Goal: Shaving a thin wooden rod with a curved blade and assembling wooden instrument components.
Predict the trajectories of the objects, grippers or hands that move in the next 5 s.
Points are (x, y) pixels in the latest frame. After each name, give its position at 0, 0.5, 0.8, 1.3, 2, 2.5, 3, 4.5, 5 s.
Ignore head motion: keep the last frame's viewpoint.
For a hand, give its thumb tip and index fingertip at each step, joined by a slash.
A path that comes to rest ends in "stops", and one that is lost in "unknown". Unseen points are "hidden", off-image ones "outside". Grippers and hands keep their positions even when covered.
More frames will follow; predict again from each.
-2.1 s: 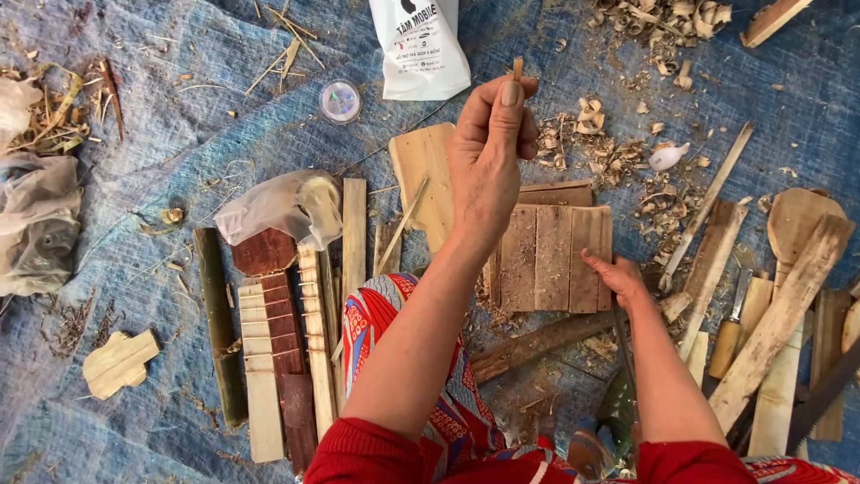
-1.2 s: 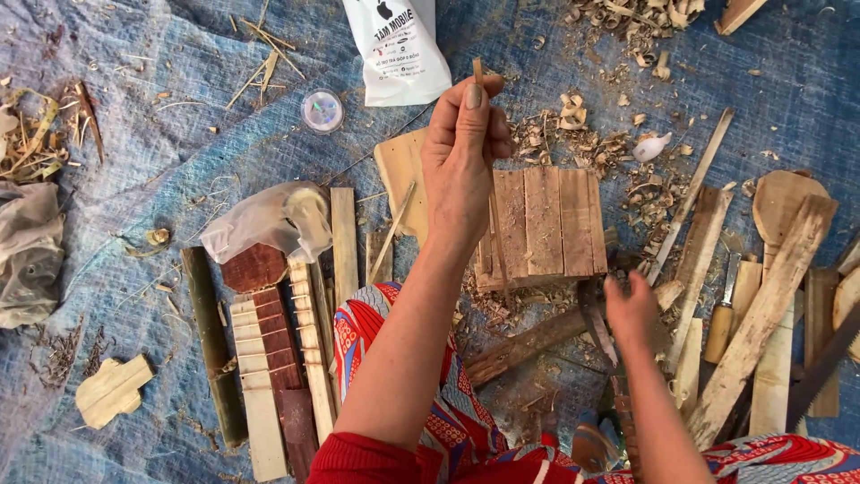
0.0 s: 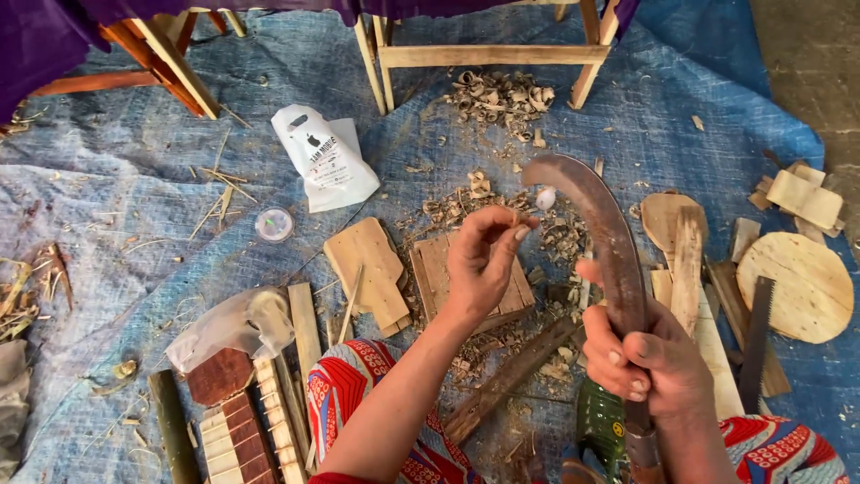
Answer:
thin wooden rod: (527, 223) (557, 250) (559, 250) (557, 253) (554, 248) (554, 248) (555, 254) (493, 254) (490, 253)
curved blade with wooden handle: (629, 316) (598, 310) (598, 309) (595, 311) (595, 312) (596, 311) (600, 314) (548, 339) (544, 352)
left hand: (525, 236)/(514, 216) (551, 259)/(551, 247) (551, 261)/(552, 248) (549, 259)/(552, 248) (540, 252)/(555, 238) (544, 256)/(553, 240) (549, 256)/(562, 244) (493, 214)/(495, 198) (485, 220)/(484, 195)
right hand: (637, 344)/(583, 269) (571, 326)/(568, 242) (573, 326)/(565, 247) (572, 329)/(563, 256) (567, 312)/(564, 245) (563, 317)/(561, 245) (565, 335)/(552, 263) (505, 289)/(509, 242) (501, 303)/(505, 272)

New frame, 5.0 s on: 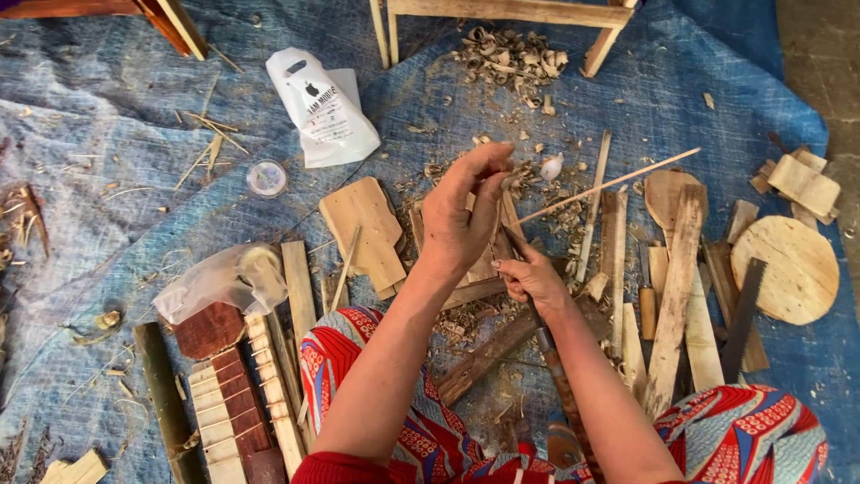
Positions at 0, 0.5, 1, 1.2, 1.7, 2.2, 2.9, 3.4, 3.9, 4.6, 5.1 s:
thin wooden rod: (505, 208) (514, 209) (506, 189) (487, 163) (376, 136) (434, 170) (480, 265) (570, 256) (637, 259) (677, 253) (681, 263)
curved blade with wooden handle: (536, 317) (538, 315) (534, 320) (551, 315) (558, 333) (621, 321) (682, 376) (747, 356) (606, 344) (596, 346) (580, 346)
thin split-off wood strip: (607, 186) (605, 184) (541, 115) (654, 142) hidden hidden hidden hidden hidden hidden hidden
left hand: (503, 172)/(506, 144) (520, 184)/(528, 169) (497, 159)/(510, 146) (479, 148)/(493, 146) (341, 118)/(342, 111) (430, 150)/(429, 123) (565, 270)/(574, 252) (507, 261)/(515, 250) (536, 280)/(547, 270) (539, 284)/(549, 281) (532, 287)/(533, 291)
right hand: (498, 266)/(504, 235) (501, 259)/(509, 250) (507, 272)/(499, 268) (524, 271)/(515, 263) (535, 297)/(528, 291) (655, 285)/(582, 303) (697, 356)/(643, 292) (769, 317)/(732, 263) (614, 322)/(605, 246) (596, 336)/(590, 251) (577, 345)/(572, 268)

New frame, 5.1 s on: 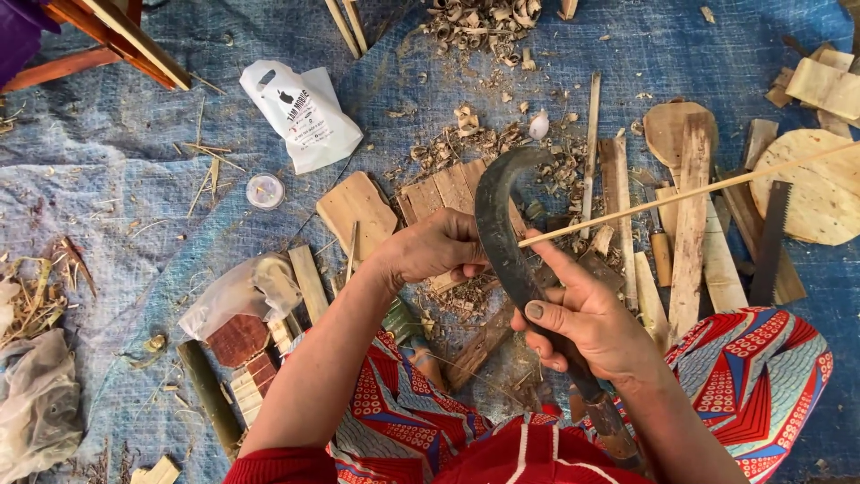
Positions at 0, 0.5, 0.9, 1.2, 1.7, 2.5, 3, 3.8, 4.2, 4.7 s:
thin wooden rod: (638, 207) (637, 210) (619, 220) (541, 228) (571, 228) (530, 185) (645, 197) (610, 220) (602, 222) (515, 188)
curved blade with wooden handle: (540, 312) (547, 312) (541, 315) (685, 292) (569, 308) (679, 297) (540, 317) (583, 308) (605, 303) (754, 290)
left hand: (492, 259)/(494, 263) (491, 261)/(508, 250) (477, 259)/(496, 256) (429, 255)/(446, 239) (447, 254)/(467, 238) (435, 230)/(446, 225) (495, 245)/(508, 248) (480, 250)/(497, 249) (468, 256)/(492, 248) (417, 225)/(435, 220)
right hand: (534, 312)/(526, 233) (543, 309)/(538, 233) (535, 302)/(536, 233) (676, 256)/(691, 188) (556, 292)/(565, 227) (686, 277)/(691, 235) (535, 311)/(539, 242) (572, 294)/(578, 227) (598, 293)/(599, 223) (757, 261)/(763, 186)

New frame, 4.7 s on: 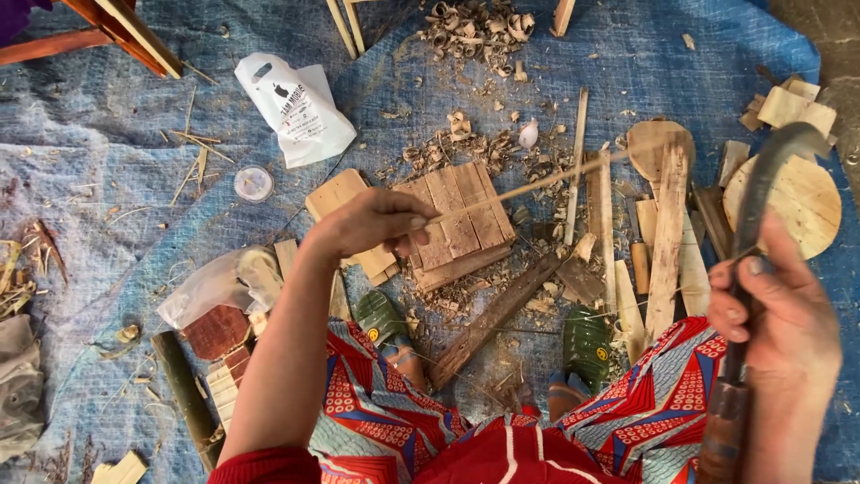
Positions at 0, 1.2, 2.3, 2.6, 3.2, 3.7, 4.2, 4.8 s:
thin wooden rod: (517, 191) (634, 206) (530, 231) (507, 198) (630, 187) (616, 202) (524, 196) (620, 201)
curved blade with wooden handle: (742, 296) (540, 310) (697, 287) (744, 291) (533, 304) (568, 300) (753, 292) (532, 307)
left hand: (420, 222)/(438, 219) (499, 250)/(510, 248) (427, 246)/(450, 239) (413, 231)/(428, 227) (495, 237)/(500, 242) (476, 243)/(495, 237) (417, 236)/(435, 228) (491, 241)/(502, 240)
right hand: (745, 268)/(752, 198) (534, 310)/(538, 237) (692, 259)/(702, 198) (750, 259)/(761, 196) (521, 297)/(534, 227) (551, 283)/(561, 217) (759, 257)/(780, 193) (520, 300)/(535, 231)

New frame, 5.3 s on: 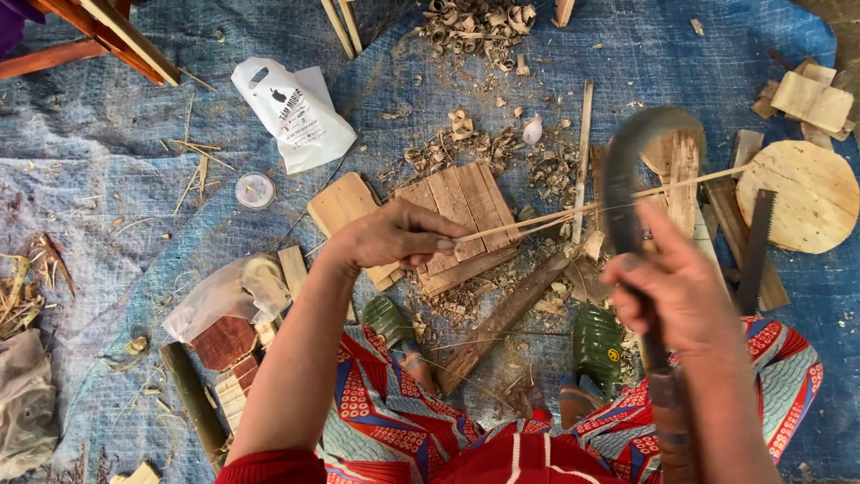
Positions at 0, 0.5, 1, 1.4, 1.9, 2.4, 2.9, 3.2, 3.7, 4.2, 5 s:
thin wooden rod: (571, 212) (586, 195) (593, 214) (574, 218) (521, 210) (520, 219) (514, 214) (512, 220) (513, 229) (510, 224) (518, 222)
curved blade with wooden handle: (640, 289) (548, 306) (596, 299) (641, 297) (683, 292) (683, 293) (662, 292) (674, 292) (677, 293) (681, 294) (686, 286)
left hand: (440, 241)/(461, 240) (464, 239)/(478, 226) (464, 245)/(480, 231) (448, 239)/(465, 234) (413, 239)/(431, 226) (402, 244)/(422, 228) (397, 239)/(411, 217) (399, 244)/(418, 229) (391, 249)/(412, 234) (385, 248)/(407, 229) (400, 241)/(420, 233)
right hand: (622, 256)/(646, 194) (533, 292)/(548, 228) (582, 275)/(591, 216) (626, 264)/(643, 207) (678, 262)/(739, 175) (675, 259)/(692, 196) (643, 259)/(686, 190) (664, 259)/(681, 196) (667, 259)/(680, 199) (670, 263)/(680, 199) (680, 253)/(696, 194)

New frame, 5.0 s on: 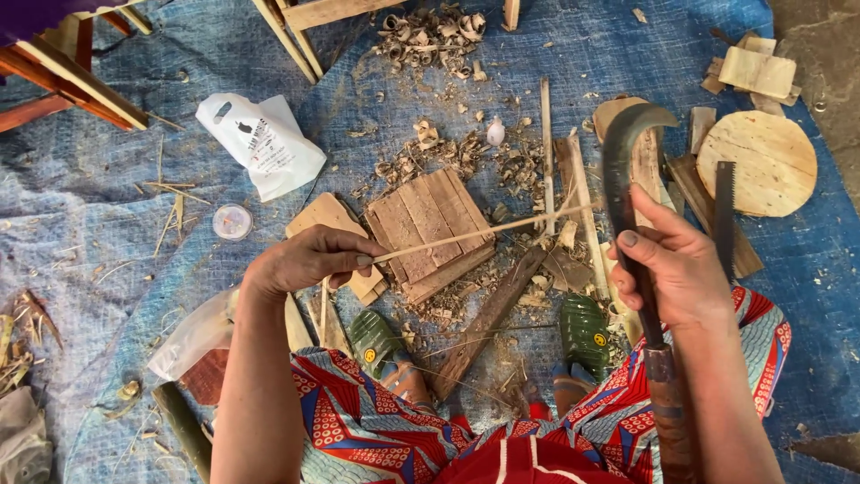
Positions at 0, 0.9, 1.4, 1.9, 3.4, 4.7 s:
thin wooden rod: (477, 233) (512, 228) (491, 233) (363, 130) (471, 119) (588, 112)
curved blade with wooden handle: (638, 272) (554, 263) (538, 274) (606, 175) (540, 208) (598, 213)
left hand: (365, 267)/(385, 257) (446, 251)/(464, 244) (476, 240)/(486, 234) (361, 143)/(364, 142) (467, 116)/(463, 111) (454, 165)/(458, 162)
right hand: (626, 241)/(634, 183) (555, 258)/(530, 218) (535, 257)/(512, 215) (590, 115)/(572, 91) (520, 144)/(495, 128) (587, 157)/(578, 119)

